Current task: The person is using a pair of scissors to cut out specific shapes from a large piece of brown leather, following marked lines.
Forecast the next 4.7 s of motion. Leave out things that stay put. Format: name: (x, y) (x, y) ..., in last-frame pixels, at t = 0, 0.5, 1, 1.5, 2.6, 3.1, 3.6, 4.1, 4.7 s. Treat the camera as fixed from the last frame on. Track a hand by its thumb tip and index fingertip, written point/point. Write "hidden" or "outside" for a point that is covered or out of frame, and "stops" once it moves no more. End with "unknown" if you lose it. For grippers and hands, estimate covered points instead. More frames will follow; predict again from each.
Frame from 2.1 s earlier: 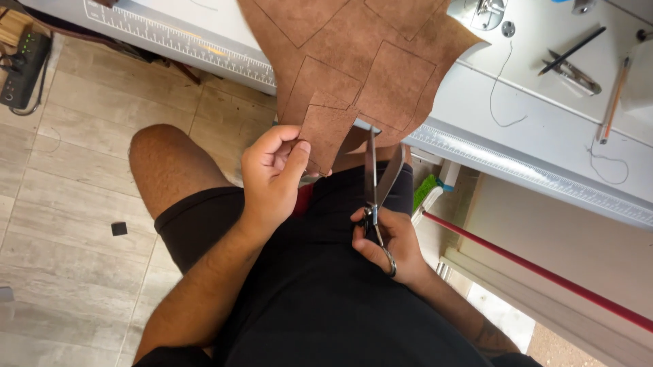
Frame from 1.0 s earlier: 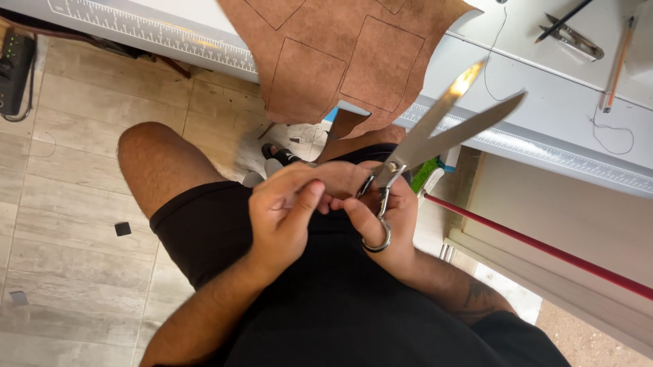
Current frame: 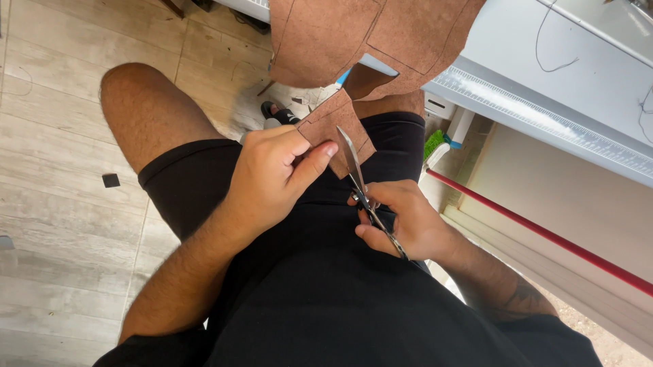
small brown leather piece: (336, 131) (334, 130) (334, 130) (332, 124) (332, 128) (332, 127) (334, 129) (329, 131) (325, 151)
left hand: (328, 144)/(298, 171) (327, 142)/(294, 171) (336, 142)/(301, 166) (332, 150)/(311, 178) (332, 151)/(312, 181) (334, 153)/(307, 183) (335, 156)/(308, 182) (339, 159)/(315, 190) (337, 167)/(303, 187)

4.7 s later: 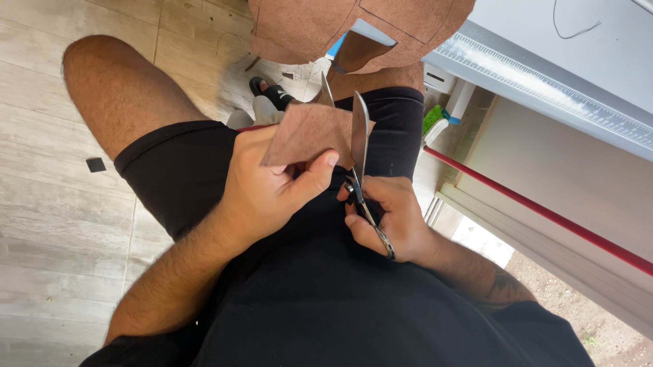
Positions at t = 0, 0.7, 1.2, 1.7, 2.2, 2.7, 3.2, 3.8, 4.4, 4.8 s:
large metal scissors: (357, 188) (361, 189) (357, 189) (351, 183) (350, 182) (353, 181) (353, 185) (394, 158) (407, 143) (359, 173)
small brown leather piece: (314, 135) (314, 144) (306, 140) (297, 142) (296, 144) (301, 149) (304, 152) (311, 165) (340, 169) (322, 148)
left hand: (329, 153)/(291, 175) (335, 154)/(329, 168) (332, 146)/(329, 175) (335, 123)/(333, 156) (335, 128)/(332, 158) (340, 140)/(330, 178) (343, 138)/(336, 176) (346, 189)/(327, 212) (341, 175)/(348, 182) (312, 138)/(317, 158)
right hand: (352, 218)/(342, 202) (351, 214)/(344, 200) (344, 210)/(341, 202) (334, 206)/(334, 193) (338, 202)/(336, 191) (332, 197)/(336, 188) (337, 199)/(336, 190) (358, 194)/(360, 171) (363, 175)/(374, 150) (339, 215)/(338, 183)

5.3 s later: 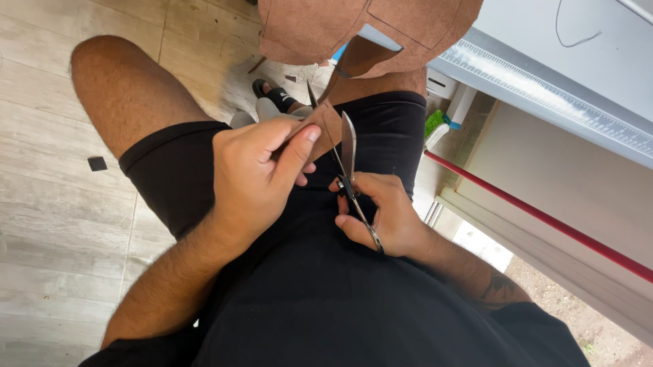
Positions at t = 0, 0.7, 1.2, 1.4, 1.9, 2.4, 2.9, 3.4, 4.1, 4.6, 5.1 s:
large metal scissors: (347, 183) (350, 183) (350, 187) (348, 187) (349, 188) (348, 183) (349, 180) (351, 182) (352, 187) (351, 189) (348, 168)
small brown leather piece: (321, 129) (331, 143) (330, 144) (329, 142) (331, 144) (331, 146) (331, 153) (332, 160) (330, 173) (329, 176) (336, 194)
left hand: (310, 125)/(317, 143) (323, 136)/(328, 156) (322, 137)/(325, 159) (317, 135)/(319, 160) (316, 136)/(319, 163) (324, 137)/(324, 164) (329, 143)/(332, 168) (332, 148)/(336, 169) (331, 132)/(331, 154) (327, 135)/(329, 155) (334, 150)/(319, 177)
right hand: (333, 214)/(337, 205) (337, 210)/(344, 205) (342, 208)/(341, 198) (341, 208)/(341, 198) (338, 210)/(339, 199) (345, 205)/(342, 197) (340, 204)/(339, 192) (347, 200)/(346, 194) (339, 206)/(344, 202) (336, 202)/(346, 204) (333, 213)/(340, 215)

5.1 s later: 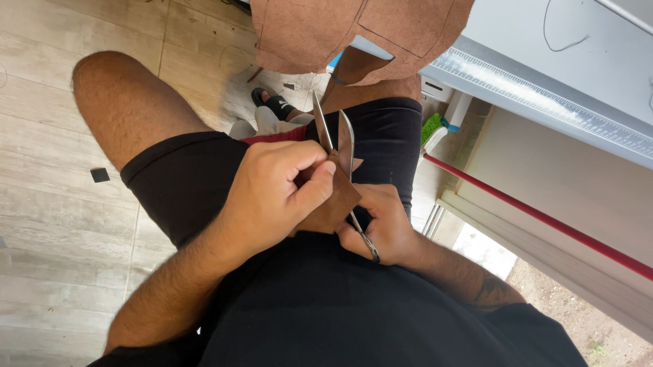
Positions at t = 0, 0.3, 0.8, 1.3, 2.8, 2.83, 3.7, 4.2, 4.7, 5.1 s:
large metal scissors: (345, 175) (348, 170) (346, 168) (353, 162) (351, 194) (351, 194) (366, 190) (370, 171) (375, 166) (374, 171)
small brown leather piece: (333, 202) (341, 205) (349, 205) (358, 205) (318, 206) (318, 206) (314, 201) (267, 132) hidden hidden
left hand: (330, 159)/(316, 185) (336, 158)/(316, 193) (334, 157)/(317, 193) (337, 157)/(325, 195) (328, 156)/(324, 176) (328, 156)/(324, 176) (326, 152)/(330, 172) (265, 118)/(301, 70) unknown
right hand: (331, 220)/(338, 221) (340, 220)/(352, 225) (342, 225)/(361, 226) (331, 217)/(356, 229) (345, 215)/(347, 206) (345, 215)/(347, 205) (350, 206)/(353, 197) (355, 196)/(354, 184) (360, 188)/(359, 179) (358, 190)/(358, 179)

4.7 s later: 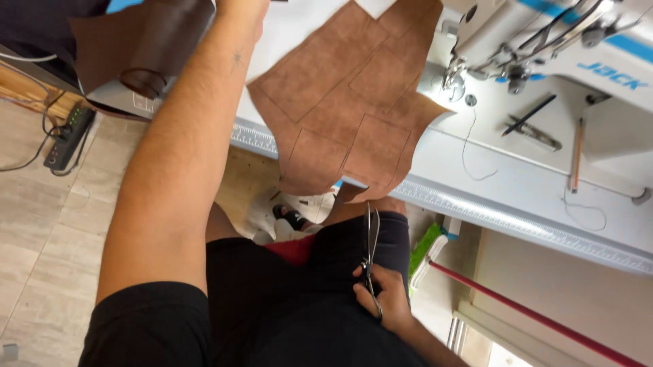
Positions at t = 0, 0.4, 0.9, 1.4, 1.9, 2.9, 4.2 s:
large metal scissors: (368, 265) (367, 269) (368, 266) (369, 266) (388, 275) (392, 282) (406, 307)
large marked brown leather sheet: (347, 97) (347, 97) (347, 97) (341, 125) (342, 150) (341, 164) (376, 213)
left hand: (244, 13)/outside (216, 103)/(201, 89) (297, 208)/(278, 172) (291, 208)/(293, 203) (326, 273)/(297, 203) (329, 262)/(315, 199) (380, 273)/(364, 226)
right hand: (356, 284)/(355, 276) (355, 286)/(354, 276) (355, 286)/(354, 276) (355, 289)/(354, 279) (371, 297)/(371, 286) (377, 303)/(377, 290) (399, 332)/(396, 319)

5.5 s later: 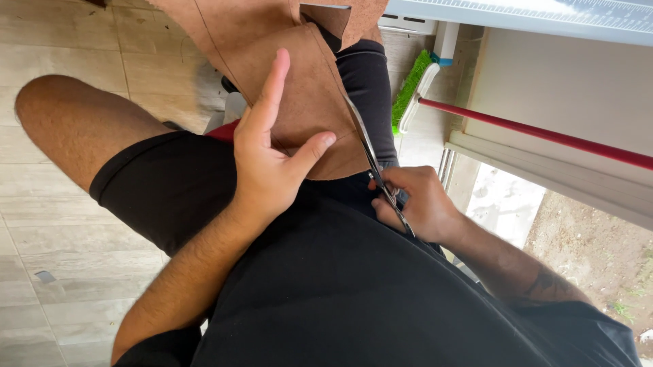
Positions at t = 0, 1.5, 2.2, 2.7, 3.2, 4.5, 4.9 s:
large marked brown leather sheet: (291, 56) (295, 81) (281, 77) (302, 80) stops
left hand: (334, 132)/(279, 56) (334, 138)/(280, 64) (312, 111)/(259, 46) (342, 133)/(273, 28) (344, 139)/(281, 35) (337, 131)/(279, 44) (339, 133)/(279, 47)
right hand: (378, 199)/(373, 191) (378, 194)/(372, 190) (377, 200)/(377, 200) (377, 202)/(399, 207) (380, 196)/(389, 199) stops

